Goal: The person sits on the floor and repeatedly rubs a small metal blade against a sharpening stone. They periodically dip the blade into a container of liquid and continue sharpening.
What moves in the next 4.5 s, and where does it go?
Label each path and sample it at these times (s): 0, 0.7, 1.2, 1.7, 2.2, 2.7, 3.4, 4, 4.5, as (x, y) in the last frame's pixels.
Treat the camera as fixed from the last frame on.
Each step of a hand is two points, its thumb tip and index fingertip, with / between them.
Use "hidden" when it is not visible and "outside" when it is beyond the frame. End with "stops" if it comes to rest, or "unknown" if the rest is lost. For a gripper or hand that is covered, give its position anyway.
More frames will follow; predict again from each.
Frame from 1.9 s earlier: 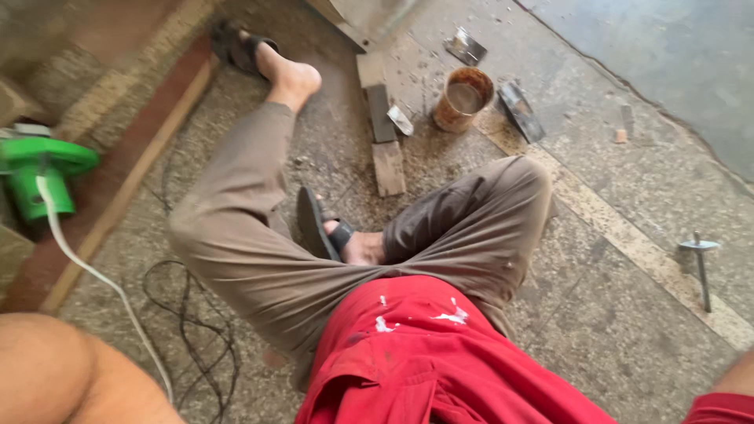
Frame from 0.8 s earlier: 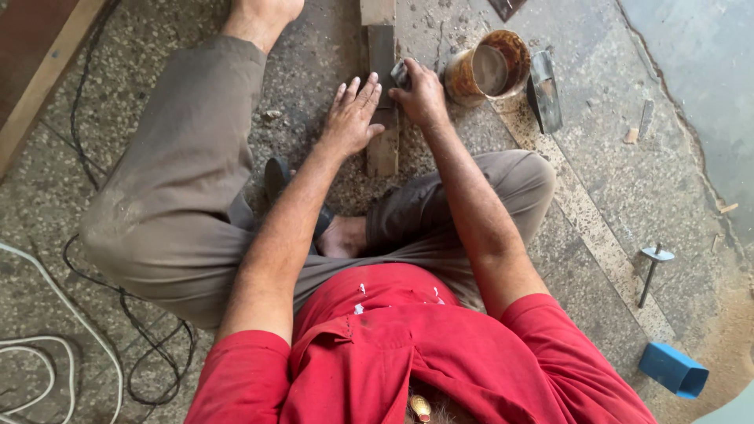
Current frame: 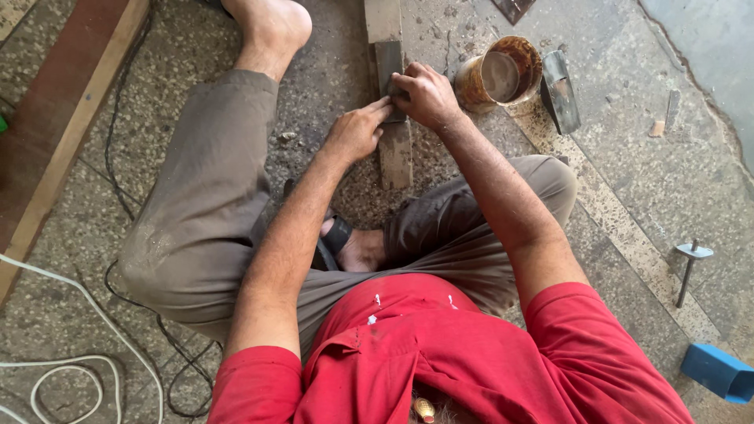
small metal blade: (397, 93) (409, 240) (403, 166) (406, 152) (407, 89) (405, 83) (407, 78) (398, 137) (398, 141)
left hand: (376, 136)/(387, 112) (402, 262)/(399, 223) (390, 188)/(391, 138) (398, 185)/(397, 124) (400, 159)/(395, 100) (398, 157)/(396, 93) (396, 150)/(396, 88) (398, 178)/(390, 111) (399, 158)/(393, 91)
right hand: (398, 97)/(397, 81) (408, 241)/(405, 223) (394, 138)/(392, 127) (402, 135)/(399, 122) (403, 109)/(405, 97) (401, 103)/(400, 87) (401, 95)/(401, 85) (397, 117)/(392, 103) (396, 133)/(395, 121)

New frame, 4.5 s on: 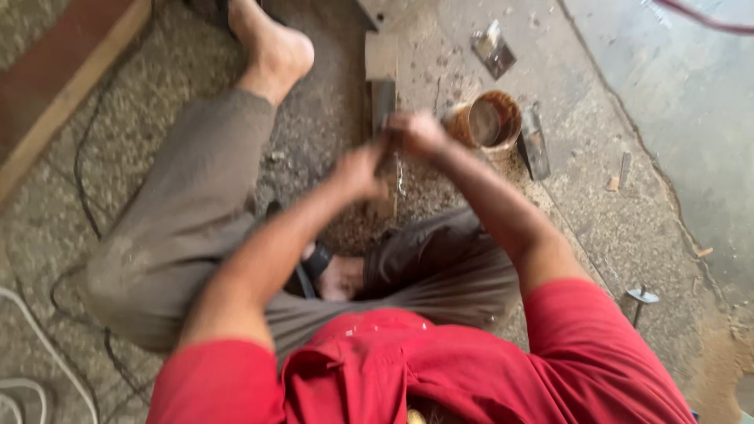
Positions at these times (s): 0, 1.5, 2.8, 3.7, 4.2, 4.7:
small metal blade: (392, 138) (397, 144) (401, 80) (405, 83) (390, 135) (388, 118)
left hand: (390, 156)/(389, 92) (393, 181)/(393, 118) (394, 104)/(392, 102) (409, 141)/(405, 111) (397, 162)/(399, 106) (393, 159)/(398, 99)
right hand: (388, 133)/(388, 121) (394, 133)/(394, 115) (393, 111)/(403, 100) (394, 109)/(400, 102) (387, 116)/(391, 105) (383, 114)/(391, 103)

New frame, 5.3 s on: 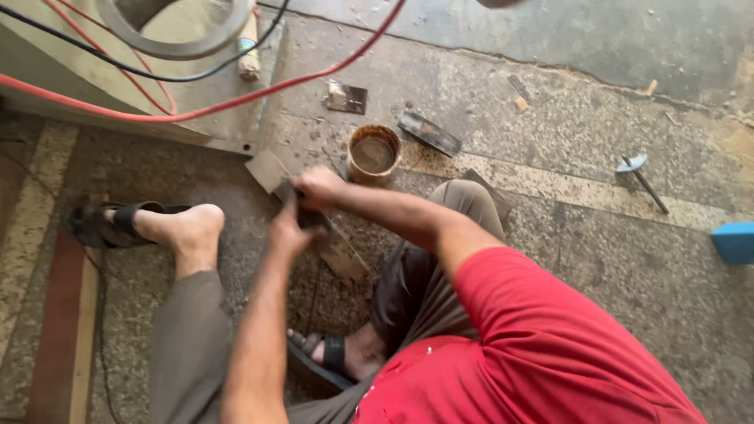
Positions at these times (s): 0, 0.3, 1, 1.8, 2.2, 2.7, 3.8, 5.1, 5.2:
small metal blade: (298, 196) (302, 193) (328, 225) (310, 200) (310, 195) (303, 187) (312, 195) (307, 189) (339, 228)
left hand: (329, 238)/(300, 196) (333, 239)/(303, 198) (343, 247)/(311, 212) (335, 237)/(303, 200) (335, 236)/(300, 198) (331, 232)/(302, 196) (342, 242)/(310, 205) (338, 232)/(303, 196) (348, 243)/(309, 208)
right hand: (307, 209)/(308, 198) (313, 211)/(311, 200) (321, 221)/(314, 213) (315, 206)/(311, 198) (318, 206)/(314, 196) (312, 203)/(312, 194) (319, 214)/(319, 206) (316, 200)/(315, 194) (320, 209)/(320, 205)

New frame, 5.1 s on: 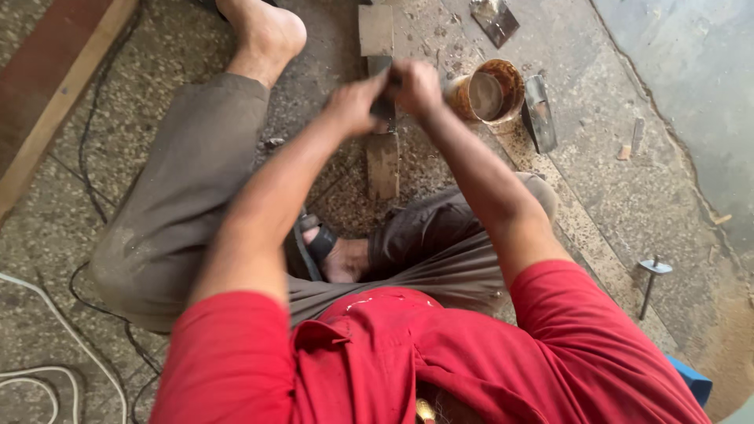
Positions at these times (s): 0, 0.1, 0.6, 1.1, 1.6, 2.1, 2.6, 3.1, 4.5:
small metal blade: (392, 81) (390, 143) (387, 94) (396, 78) (427, 142) (496, 219) (435, 140) (428, 130) (394, 137)
left hand: (388, 146)/(386, 85) (390, 162)/(384, 102) (383, 146)/(383, 89) (393, 116)/(395, 73) (430, 140)/(431, 128) (471, 203)/(478, 189) (436, 130)/(437, 121) (424, 111)/(427, 107) (390, 126)/(393, 110)
right hand: (388, 98)/(393, 93) (385, 110)/(389, 107) (379, 101)/(386, 91) (394, 87)/(400, 79) (454, 141)/(419, 125) (524, 212)/(488, 211) (482, 99)/(481, 98) (449, 100)/(447, 107) (485, 90)/(483, 100)

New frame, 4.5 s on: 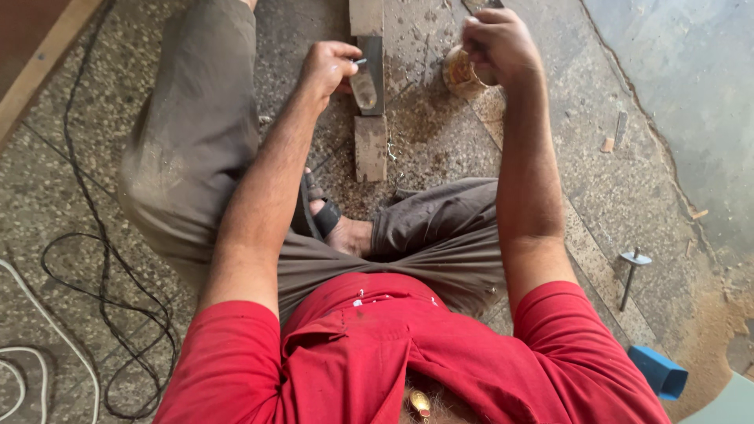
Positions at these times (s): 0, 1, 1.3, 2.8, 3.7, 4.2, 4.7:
small metal blade: (363, 85) (371, 84) (378, 78) (369, 63) (369, 105) (371, 116) (372, 63)
left hand: (358, 71)/(363, 54) (357, 73)/(369, 64) (355, 107)/(368, 81) (369, 131)/(366, 75) (371, 146)/(365, 83) (370, 144)/(364, 80) (372, 130)/(360, 64)
right hand: (459, 34)/(457, 45) (375, 87)/(376, 65) (379, 87)/(380, 68) (364, 84)/(366, 72) (365, 90)/(368, 83) (364, 88)/(367, 81) (360, 73)/(363, 68)

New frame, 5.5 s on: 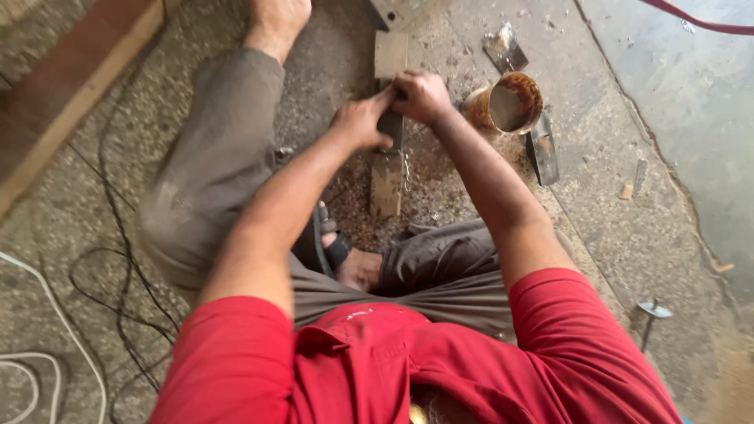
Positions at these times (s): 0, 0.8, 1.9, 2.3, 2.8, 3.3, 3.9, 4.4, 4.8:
small metal blade: (398, 94) (407, 103) (401, 143) (394, 139) (404, 88) (399, 96) (398, 136) (409, 89) (409, 88)
left hand: (389, 159)/(390, 98) (400, 168)/(394, 108) (403, 177)/(393, 117) (392, 175)/(389, 113) (390, 156)/(390, 98) (389, 157)/(392, 96) (394, 175)/(394, 113) (392, 158)/(394, 100) (398, 158)/(397, 99)
right hand: (389, 109)/(392, 102) (396, 114)/(400, 111) (394, 120)/(400, 121) (388, 125)/(392, 117) (390, 107)/(398, 100) (395, 110)/(400, 98) (395, 128)/(398, 118) (398, 109)/(402, 102) (400, 109)/(406, 104)

